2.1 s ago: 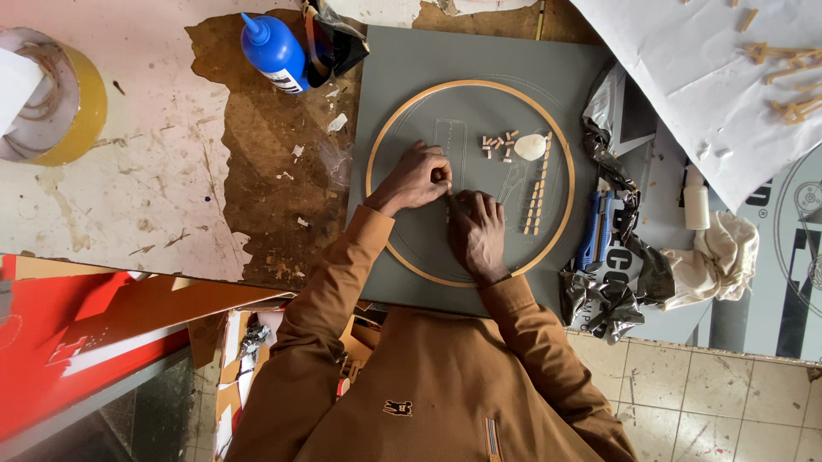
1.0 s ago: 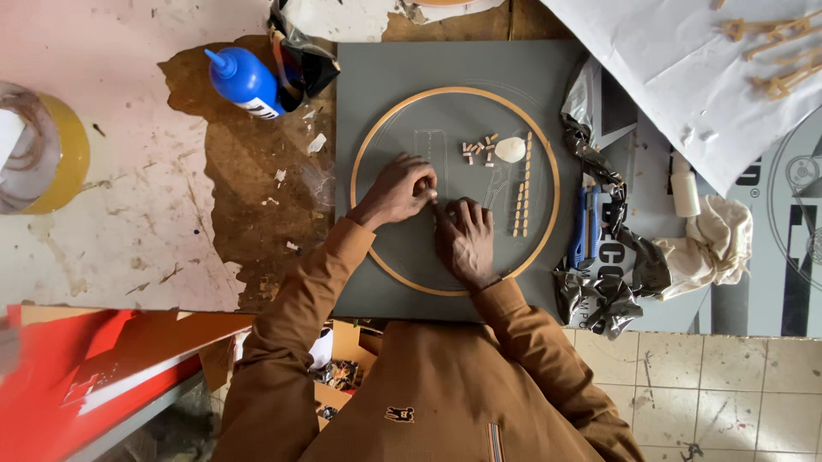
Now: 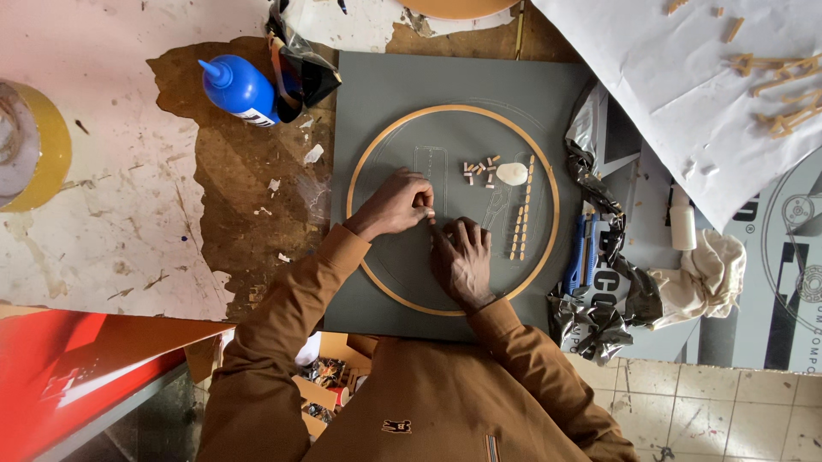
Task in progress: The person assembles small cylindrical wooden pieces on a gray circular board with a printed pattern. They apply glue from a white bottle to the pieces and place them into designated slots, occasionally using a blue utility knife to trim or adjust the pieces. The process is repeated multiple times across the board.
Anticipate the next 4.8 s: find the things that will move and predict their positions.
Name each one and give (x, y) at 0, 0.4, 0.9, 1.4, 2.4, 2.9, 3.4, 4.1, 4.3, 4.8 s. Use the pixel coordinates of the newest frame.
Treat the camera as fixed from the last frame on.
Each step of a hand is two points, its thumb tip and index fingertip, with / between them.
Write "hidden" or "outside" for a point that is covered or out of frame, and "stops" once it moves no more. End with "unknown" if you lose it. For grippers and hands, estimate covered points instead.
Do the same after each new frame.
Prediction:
left hand: (430, 214)/(426, 209) (429, 214)/(424, 210) (430, 216)/(422, 212) (431, 220)/(429, 216) (430, 230)/(426, 227) stops
right hand: (432, 244)/(429, 229) (430, 242)/(428, 228) (442, 234)/(447, 220) (450, 235)/(448, 230) (435, 234)/(436, 234) (433, 231)/(435, 233) (433, 231)/(435, 234) (432, 231)/(435, 235) (429, 232)/(435, 235) (447, 232)/(446, 230)

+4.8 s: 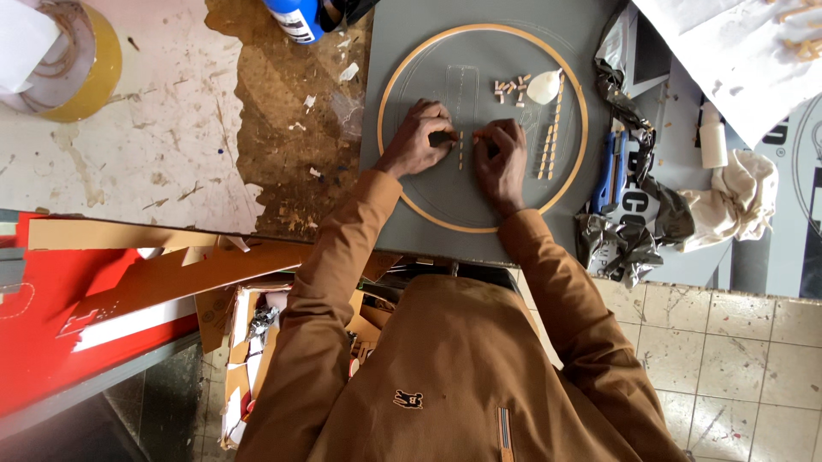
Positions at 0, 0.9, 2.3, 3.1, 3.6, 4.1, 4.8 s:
left hand: (454, 143)/(452, 140) (439, 146)/(446, 140) (450, 163)/(452, 160) (439, 131)/(463, 139) (445, 133)/(457, 138) (446, 127)/(454, 130) (452, 129)/(457, 130)
right hand: (476, 136)/(476, 135) (485, 210)/(482, 200) (488, 198)/(484, 194) (474, 130)/(475, 126) (481, 131)/(475, 124) (471, 140)/(469, 136) (465, 141)/(467, 141)

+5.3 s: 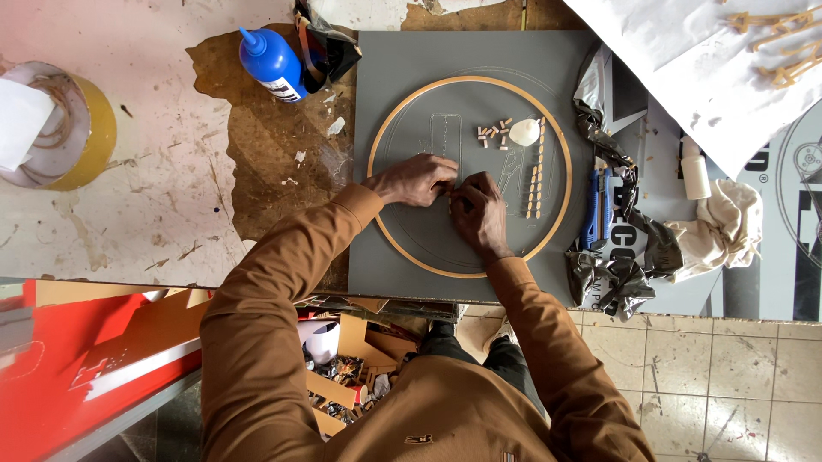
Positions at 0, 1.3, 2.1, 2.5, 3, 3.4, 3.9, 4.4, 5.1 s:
blue utility knife: (597, 207) (597, 207) (597, 207) (597, 207) (597, 207) (597, 207) (590, 193) (563, 222) (503, 238)
small wooden piece: hidden hidden hidden hidden hidden hidden (488, 147) (498, 140) (493, 178)
left hand: (437, 189)/(444, 191) (433, 191)/(441, 191) (443, 189)/(447, 185) (445, 192)/(444, 189) (440, 180)/(445, 178) (484, 154)/(492, 147) (484, 155)/(491, 147) (493, 141)/(497, 134) (492, 177)/(489, 166)
right hand: (453, 198)/(455, 198) (452, 198)/(455, 199) (473, 195)/(467, 191) (470, 195)/(468, 191) (466, 194)/(463, 191) (474, 189)/(470, 182) (587, 207)/(609, 180) (553, 208)/(578, 175) (521, 201)/(500, 202)

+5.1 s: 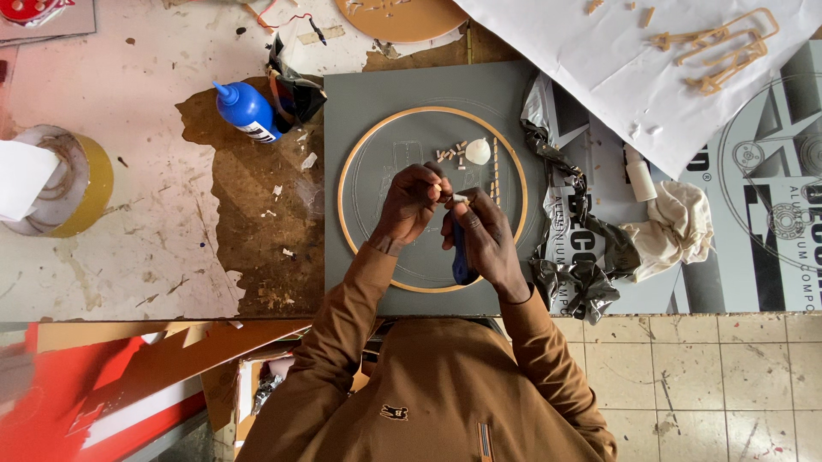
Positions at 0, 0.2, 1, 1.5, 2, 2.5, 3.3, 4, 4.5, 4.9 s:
white glue bottle: (478, 151) (478, 151) (478, 151) (478, 151) (478, 151) (478, 151) (478, 151) (461, 162) (441, 180) (439, 182)
blue utility knife: (460, 244) (465, 249) (469, 254) (471, 254) (469, 255) (469, 256) (508, 231) (536, 213) stops
small wooden piece: (443, 189) (443, 195) (450, 205) (453, 205) (453, 211) (457, 211) (411, 183) (404, 186) stops
left hand: (441, 188)/(438, 178) (440, 194)/(439, 186) (449, 209)/(445, 201) (453, 209)/(449, 202) (453, 216)/(448, 208) (458, 218)/(454, 212) (411, 186)/(411, 177) (401, 190)/(405, 180) stops
right hand: (461, 204)/(445, 208) (458, 205)/(443, 213) (456, 208)/(445, 224) (461, 209)/(448, 222) (458, 214)/(449, 231) (460, 210)/(453, 232) (516, 178)/(524, 178) (448, 167)/(453, 139) (424, 175)/(436, 176) (427, 181)/(442, 178)

